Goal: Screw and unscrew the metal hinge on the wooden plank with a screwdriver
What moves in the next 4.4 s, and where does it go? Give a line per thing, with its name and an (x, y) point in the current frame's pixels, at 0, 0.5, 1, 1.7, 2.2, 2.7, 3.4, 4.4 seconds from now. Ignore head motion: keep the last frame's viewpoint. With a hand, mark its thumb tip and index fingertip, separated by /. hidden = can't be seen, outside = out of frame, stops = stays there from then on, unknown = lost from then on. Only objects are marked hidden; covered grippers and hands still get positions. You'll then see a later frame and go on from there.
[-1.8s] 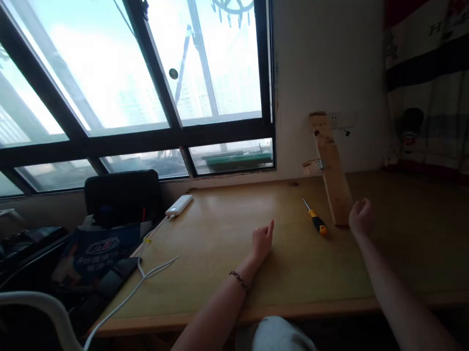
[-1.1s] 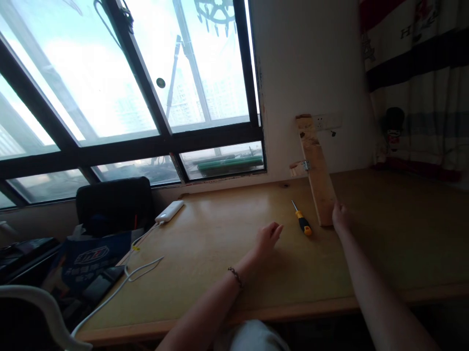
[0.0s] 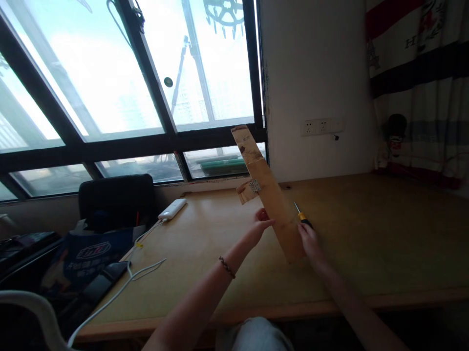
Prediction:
long wooden plank with metal hinge: (269, 193) (258, 218) stops
small hinged wooden block: (246, 192) (237, 212) (238, 216) (238, 218) (237, 217) (239, 216) (239, 216) (241, 213)
yellow and black screwdriver: (302, 216) (302, 216) (302, 216) (302, 216) (302, 216) (302, 216) (302, 216) (292, 207)
left hand: (278, 222)/(275, 210) (256, 239)/(257, 230) (256, 240)/(257, 233) (255, 240)/(256, 233) (255, 239)/(254, 227) (255, 239)/(255, 227) (248, 222)/(250, 222) (245, 219)/(248, 218)
right hand: (296, 229)/(292, 230) (277, 248)/(275, 248) (276, 249)/(275, 247) (273, 250)/(273, 246) (271, 250)/(273, 244) (272, 251)/(273, 243) (294, 213)/(292, 206) (297, 212)/(302, 210)

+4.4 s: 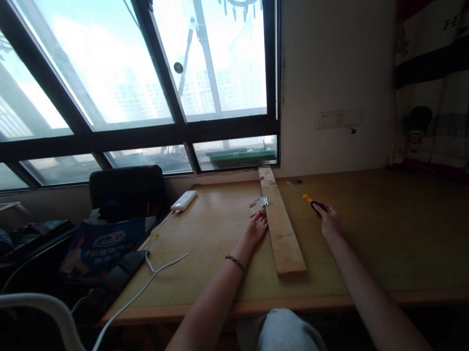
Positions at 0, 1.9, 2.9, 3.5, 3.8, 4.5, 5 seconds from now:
yellow and black screwdriver: (310, 201) (266, 169) (261, 170) (266, 169) (264, 168) (259, 168) (268, 167)
right hand: (315, 205)/(320, 204) (267, 174)/(278, 168) (261, 177)/(269, 176) (268, 174)/(276, 173) (270, 177)/(275, 172) (263, 180)/(268, 171) (276, 173)/(279, 168)

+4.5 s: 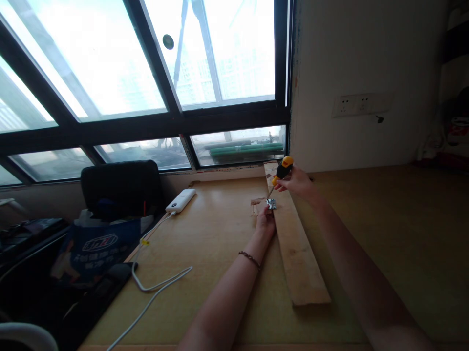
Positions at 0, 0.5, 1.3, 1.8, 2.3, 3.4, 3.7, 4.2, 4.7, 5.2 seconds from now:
yellow and black screwdriver: (280, 175) (293, 171) (306, 217) stops
small metal screw: hidden hidden hidden hidden hidden hidden hidden (271, 199) (273, 198) (264, 220)
right hand: (273, 181)/(279, 169) (288, 171)/(293, 166) (310, 218)/(299, 215) (314, 215)/(301, 209) (286, 198)/(284, 196) (268, 201)/(270, 200) (267, 200)/(269, 199) (270, 194)/(271, 194) (272, 196)/(272, 195) (266, 216)/(266, 215)

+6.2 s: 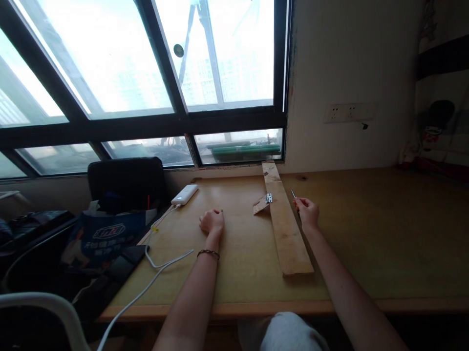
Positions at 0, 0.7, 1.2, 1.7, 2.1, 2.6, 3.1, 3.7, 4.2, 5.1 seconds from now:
yellow and black screwdriver: (298, 206) (300, 206) (298, 199) (301, 190) (301, 201) (292, 166) (275, 172) stops
left hand: (221, 211)/(220, 213) (245, 209)/(246, 209) (263, 218)/(263, 221) (272, 209)/(276, 209) (263, 200)/(267, 199) (264, 201)/(264, 200) (265, 200)/(268, 200) (266, 202)/(271, 205) stops
right hand: (296, 197)/(295, 200) (298, 209)/(301, 204) (298, 203)/(302, 201) (310, 195)/(310, 197) (316, 199)/(307, 198) (290, 163)/(295, 163) (271, 171)/(280, 169) (270, 173)/(279, 170) (269, 178)/(276, 170) (269, 174)/(278, 170)

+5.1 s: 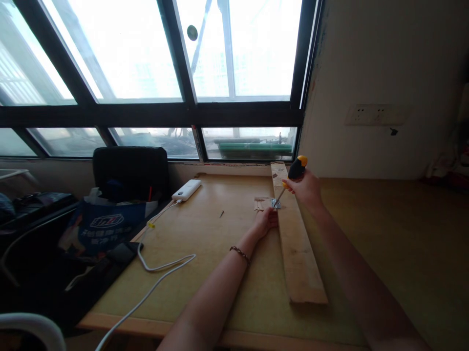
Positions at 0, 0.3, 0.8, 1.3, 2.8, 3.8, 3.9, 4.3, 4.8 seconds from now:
yellow and black screwdriver: (291, 177) (294, 179) (295, 180) (296, 179) (314, 176) (313, 212) stops
right hand: (282, 179)/(293, 175) (284, 179)/(294, 175) (284, 178)/(298, 173) (284, 184)/(290, 179) (304, 170)/(313, 171) (292, 195)/(298, 189) (280, 205)/(285, 190) (275, 213)/(272, 195) (272, 212)/(272, 197)

